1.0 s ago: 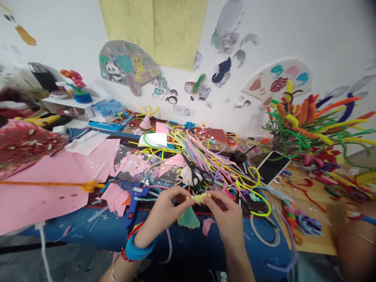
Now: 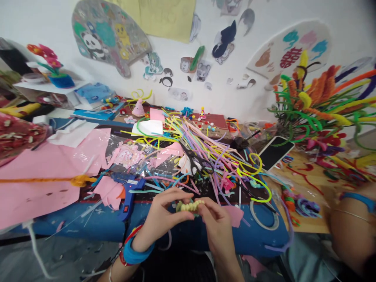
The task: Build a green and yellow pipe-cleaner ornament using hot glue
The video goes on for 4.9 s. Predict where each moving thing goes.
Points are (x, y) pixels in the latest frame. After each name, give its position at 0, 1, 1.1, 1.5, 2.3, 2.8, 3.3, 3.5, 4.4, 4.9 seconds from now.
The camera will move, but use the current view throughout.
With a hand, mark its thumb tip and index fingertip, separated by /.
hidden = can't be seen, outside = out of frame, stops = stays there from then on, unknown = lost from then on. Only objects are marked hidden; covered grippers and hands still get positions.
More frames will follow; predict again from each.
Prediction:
yellow pipe-cleaner strip: (193, 206) (208, 205) (207, 205) (205, 204) (208, 213) (206, 215) (207, 218) (206, 220) (200, 242) (196, 240)
green and yellow pipe-cleaner wedge: (182, 207) (185, 206) (185, 206) (185, 210) (185, 214) (186, 212) (186, 212) (186, 214) (187, 234) (186, 233)
left hand: (197, 219)/(195, 198) (187, 209)/(197, 196) (186, 208)/(196, 195) (189, 215)/(196, 203) (187, 220)/(199, 207) (194, 217)/(199, 205) (193, 217)/(200, 206) (195, 220)/(200, 209) (195, 258)/(196, 235) (190, 263)/(185, 219)
right hand: (198, 203)/(193, 203) (209, 204)/(212, 198) (210, 204)/(213, 198) (206, 207)/(211, 211) (206, 214)/(213, 208) (203, 216)/(211, 211) (201, 220)/(208, 217) (200, 222)/(206, 223) (193, 246)/(206, 250) (198, 255)/(194, 240)

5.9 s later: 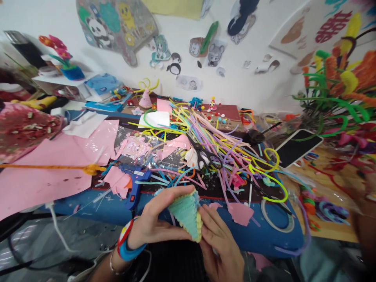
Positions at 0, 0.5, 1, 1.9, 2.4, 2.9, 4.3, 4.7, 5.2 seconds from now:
yellow pipe-cleaner strip: (199, 224) (193, 230) (186, 250) (203, 234) (184, 212) stops
green and yellow pipe-cleaner wedge: (186, 214) (183, 220) (178, 230) (177, 224) (116, 225) (93, 203) (82, 177) stops
blue hot glue gun: (137, 179) (137, 179) (137, 179) (137, 179) (137, 179) (131, 180) (141, 190) (136, 192) (138, 190)
left hand: (192, 245)/(171, 196) (186, 247)/(181, 205) (182, 253)/(183, 225) (191, 242)/(186, 215) (55, 264)/(127, 212) (51, 201)/(101, 194) (59, 168)/(82, 170) (59, 170)/(83, 171) (55, 171)/(81, 171)
right hand: (203, 235)/(196, 227) (199, 241)/(193, 237) (187, 251)/(188, 253) (210, 240)/(215, 238) (186, 207)/(184, 206) (120, 191)/(131, 194) (122, 192)/(124, 187) (123, 193)/(119, 186) (125, 192)/(122, 186)

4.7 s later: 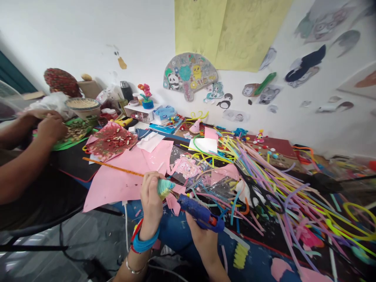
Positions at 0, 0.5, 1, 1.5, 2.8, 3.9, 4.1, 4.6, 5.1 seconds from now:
green and yellow pipe-cleaner wedge: (164, 187) (164, 187) (164, 188) (163, 190) (162, 191) (161, 194) (160, 195) (158, 199) (158, 202)
blue hot glue gun: (200, 213) (200, 211) (201, 212) (202, 211) (201, 212) (203, 213) (202, 214) (202, 217) (199, 221)
left hand: (153, 178)/(165, 182) (152, 178)/(165, 182) (152, 178)/(164, 181) (152, 178)/(164, 182) (154, 179)/(164, 186) (155, 180)/(165, 188) (154, 180)/(167, 188) (154, 183)/(169, 193) (155, 183)/(169, 194)
right hand: (189, 210)/(186, 202) (190, 210)/(187, 203) (189, 211)/(186, 205) (190, 211)/(187, 204) (190, 212)/(187, 206) (192, 214)/(188, 209) (191, 217)/(188, 211) (189, 219)/(187, 214) (186, 223)/(184, 217)

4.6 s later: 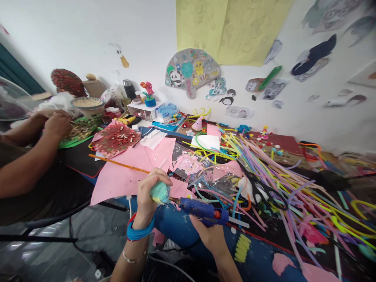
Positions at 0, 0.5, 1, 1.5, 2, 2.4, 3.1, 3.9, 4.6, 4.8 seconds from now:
green and yellow pipe-cleaner wedge: (160, 193) (160, 196) (159, 197) (159, 197) (159, 197) (159, 198) (157, 199) (156, 200) (156, 203) (156, 203)
left hand: (156, 177)/(171, 187) (157, 177)/(171, 188) (156, 178)/(171, 188) (156, 179)/(169, 188) (156, 178)/(169, 189) (156, 179)/(169, 189) (154, 180)/(167, 190) (152, 181)/(166, 191) (153, 182)/(166, 193) (154, 183)/(167, 194)

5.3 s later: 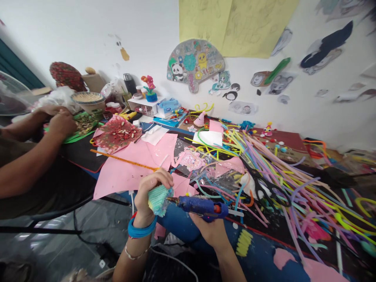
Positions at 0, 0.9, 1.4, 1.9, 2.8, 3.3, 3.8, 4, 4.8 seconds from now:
green and yellow pipe-cleaner wedge: (159, 200) (159, 201) (157, 202) (159, 202) (161, 204) (155, 205) (140, 202) (152, 201) (202, 212)
blue hot glue gun: (202, 206) (203, 206) (203, 207) (202, 211) (204, 210) (204, 213) (194, 184) (191, 175) (188, 177)
left hand: (156, 178)/(170, 190) (155, 181)/(169, 178) (151, 182)/(166, 182) (151, 181)/(165, 183) (153, 183)/(167, 185) (146, 180)/(156, 185) (129, 187)/(139, 188) (142, 187)/(151, 189) (194, 192)/(200, 199)
right hand: (190, 209)/(187, 204) (190, 210)/(188, 204) (191, 211)/(187, 207) (191, 214)/(187, 209) (192, 212)/(188, 207) (194, 215)/(188, 212) (196, 182)/(192, 182) (193, 174)/(192, 172) (249, 247)/(239, 236)

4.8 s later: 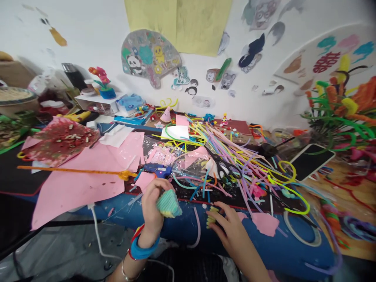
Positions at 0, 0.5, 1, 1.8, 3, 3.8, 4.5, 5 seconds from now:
yellow pipe-cleaner strip: (211, 217) (222, 218) (216, 212) (247, 208) (248, 213) (251, 226) (247, 224) (244, 233)
green and yellow pipe-cleaner wedge: (169, 204) (199, 192) (213, 189) (214, 190) (220, 197) (226, 213) (228, 218) (230, 228)
left hand: (159, 187)/(167, 192) (190, 178)/(197, 182) (201, 176)/(205, 179) (205, 175)/(206, 176) (209, 182)/(210, 180) (213, 199)/(216, 196) (215, 203)/(218, 200) (218, 215)/(220, 208)
right hand: (216, 221)/(207, 215) (219, 217)/(222, 212) (214, 219)/(216, 218) (240, 209)/(252, 203) (235, 210)/(250, 209) (242, 221)/(257, 242) (242, 233)/(240, 239) (249, 247)/(243, 251)

